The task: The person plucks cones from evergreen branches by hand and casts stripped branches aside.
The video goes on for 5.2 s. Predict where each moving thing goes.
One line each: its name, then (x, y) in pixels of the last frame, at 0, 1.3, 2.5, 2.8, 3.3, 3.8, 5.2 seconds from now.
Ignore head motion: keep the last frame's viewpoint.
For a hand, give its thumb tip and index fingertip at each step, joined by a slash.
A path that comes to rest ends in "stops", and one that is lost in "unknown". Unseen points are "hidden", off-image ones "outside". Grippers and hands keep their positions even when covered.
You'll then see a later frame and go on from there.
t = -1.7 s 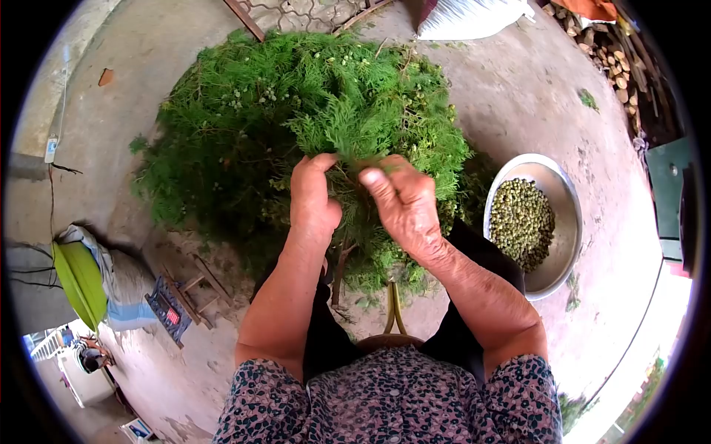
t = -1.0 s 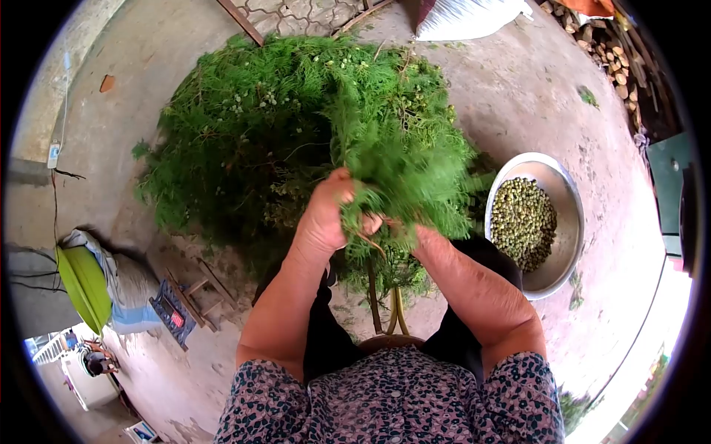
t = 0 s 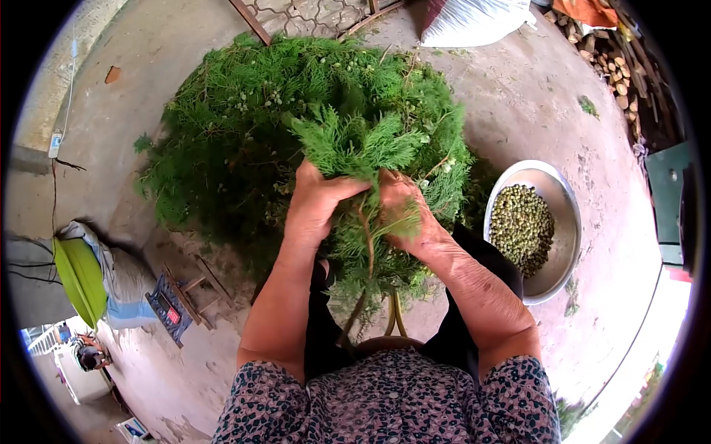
evergreen branch with green cones: (369, 183) (361, 176) (358, 157) (353, 154) (359, 157) (353, 159) (351, 164)
left hand: (361, 175)/(348, 146) (300, 141)/(293, 134) (362, 157)/(355, 158) (368, 167)/(367, 160) (376, 178)/(375, 170) (369, 171)/(369, 160) (361, 152)/(352, 152)
right hand: (374, 210)/(366, 195) (389, 185)/(388, 180) (389, 166)/(385, 158) (392, 165)/(388, 152) (376, 173)/(379, 164) (400, 148)/(395, 143) (396, 151)/(391, 149)

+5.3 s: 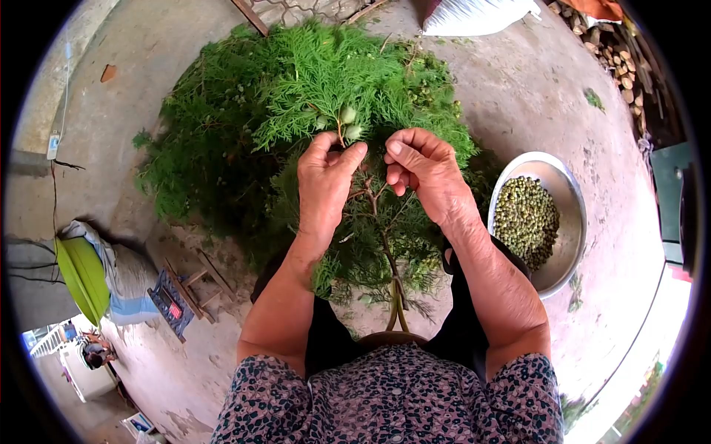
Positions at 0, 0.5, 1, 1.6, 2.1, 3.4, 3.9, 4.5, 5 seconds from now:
evergreen branch with green cones: (350, 155) (367, 155) (369, 156) (364, 156) stops
left hand: (361, 145)/(353, 144) (365, 160)/(353, 174) (376, 159)/(375, 156) (367, 150)/(368, 150) (361, 148)/(364, 146) (348, 141)/(354, 146) (356, 142)/(362, 147) (374, 151)/(379, 154) (373, 151)/(378, 158)
right hand: (394, 146)/(389, 144) (378, 158)/(375, 145) (387, 149)/(383, 146) (389, 146)/(380, 145) (374, 169)/(369, 155) (372, 180)/(365, 168) (396, 141)/(389, 146) (397, 144)/(393, 148) (397, 134)/(389, 144)

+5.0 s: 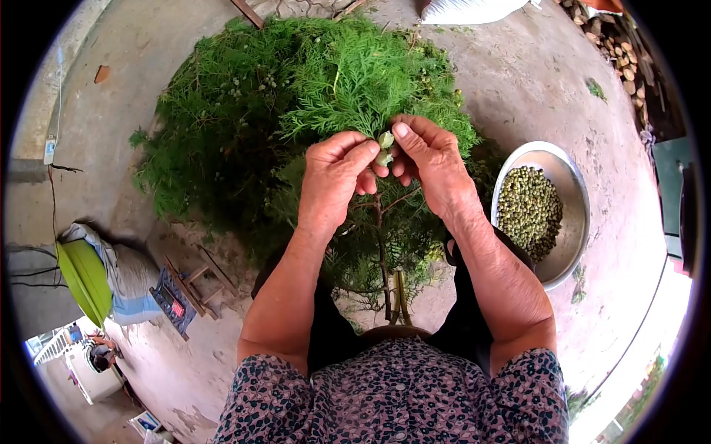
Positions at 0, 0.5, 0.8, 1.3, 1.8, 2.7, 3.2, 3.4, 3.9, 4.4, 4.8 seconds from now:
left hand: (372, 142)/(378, 149) (385, 156)/(388, 160) (380, 155)/(386, 153) (372, 146)/(378, 144) (364, 139)/(366, 136) (361, 139)/(364, 132) (375, 143)/(377, 144) (377, 148)/(380, 148) (344, 120)/(349, 127) (324, 118)/(329, 144) (330, 111)/(339, 131)
right hand: (398, 123)/(389, 134) (409, 121)/(409, 141) (406, 124)/(405, 135) (414, 122)/(411, 123) (377, 152)/(380, 149) (399, 133)/(390, 135) (385, 138)/(386, 135) (384, 139)/(386, 142) (429, 121)/(425, 118) (452, 107)/(446, 114) (416, 138)/(413, 140)

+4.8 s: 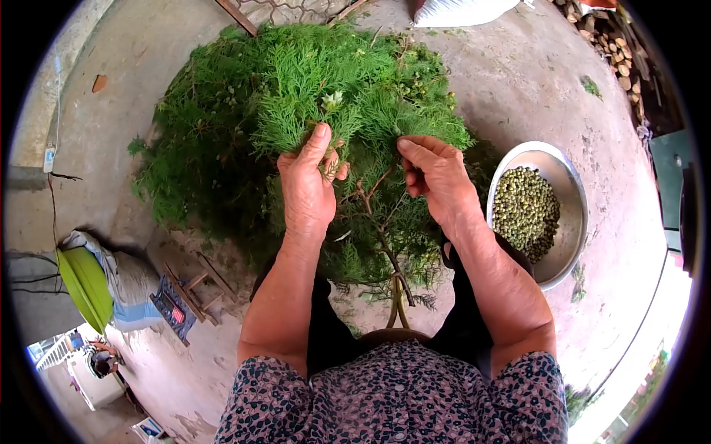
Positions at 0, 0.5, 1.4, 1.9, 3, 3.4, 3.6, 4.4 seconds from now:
evergreen branch with green cones: (355, 153) (360, 154) (380, 166) (379, 165) (375, 173) (377, 179) (384, 181) (385, 193)
left hand: (317, 121)/(328, 139) (330, 128)/(332, 141) (368, 141)/(372, 130) (391, 156)/(393, 135) (382, 153)/(376, 139) (378, 158)/(372, 155) (367, 145)/(370, 147) (355, 140)/(358, 137)
right hand: (404, 144)/(402, 146) (401, 140)/(397, 141) (388, 148)/(384, 150) (389, 145)/(384, 143) (378, 153)/(382, 146) (387, 147)/(386, 152) (437, 133)/(431, 128) (556, 161)/(551, 149)

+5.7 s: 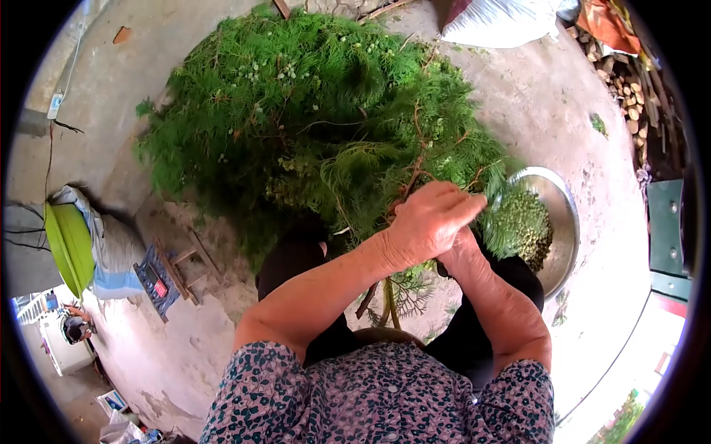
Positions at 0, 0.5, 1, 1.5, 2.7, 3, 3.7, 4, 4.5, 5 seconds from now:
evergreen branch with green cones: (417, 178) (428, 140) (422, 144) (407, 132) (374, 128) (376, 131) (390, 133) (393, 134) (389, 134) (386, 132)
left hand: (463, 213)/(480, 198) (412, 126)/(403, 119) (339, 102)/(325, 91) (389, 124)/(379, 131) (376, 123)/(371, 122) (374, 125)/(372, 124) (408, 143)/(403, 140) (412, 147)/(405, 144) (409, 146)/(403, 145) (404, 139)/(399, 133)
right hand: (420, 213)/(418, 191) (400, 215)/(398, 199) (405, 215)/(401, 200) (396, 227)/(390, 214) (416, 164)/(414, 154) (425, 155)/(423, 149) (424, 149)/(426, 150) (428, 144)/(429, 150) (422, 147)/(425, 159) (441, 143)/(435, 129)

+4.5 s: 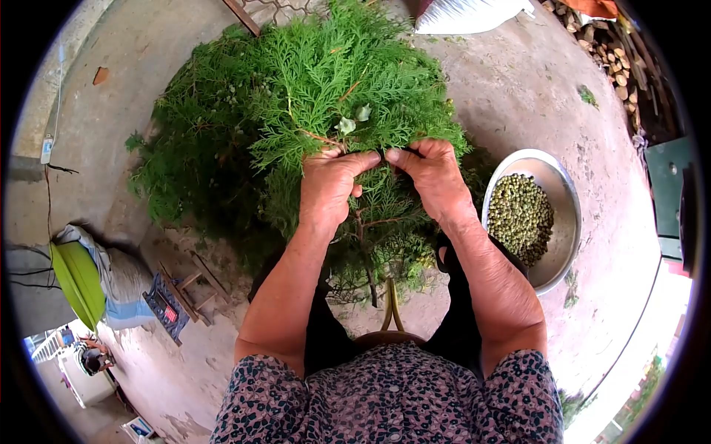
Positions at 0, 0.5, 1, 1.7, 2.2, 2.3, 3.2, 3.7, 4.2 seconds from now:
left hand: (375, 153)/(370, 153) (367, 148)/(364, 141) (375, 155)/(377, 152) (380, 155)/(386, 153) (374, 146)/(365, 139) (373, 145)/(364, 136) (370, 139)/(363, 141) (382, 144)/(380, 148) (376, 163)/(368, 144)
right hand: (388, 152)/(394, 163) (405, 146)/(398, 132) (391, 156)/(387, 144) (392, 153)/(391, 152) (413, 141)/(410, 133) (420, 134)/(419, 129) (386, 157)/(376, 153) (403, 128)/(397, 130) (397, 133)/(394, 138)

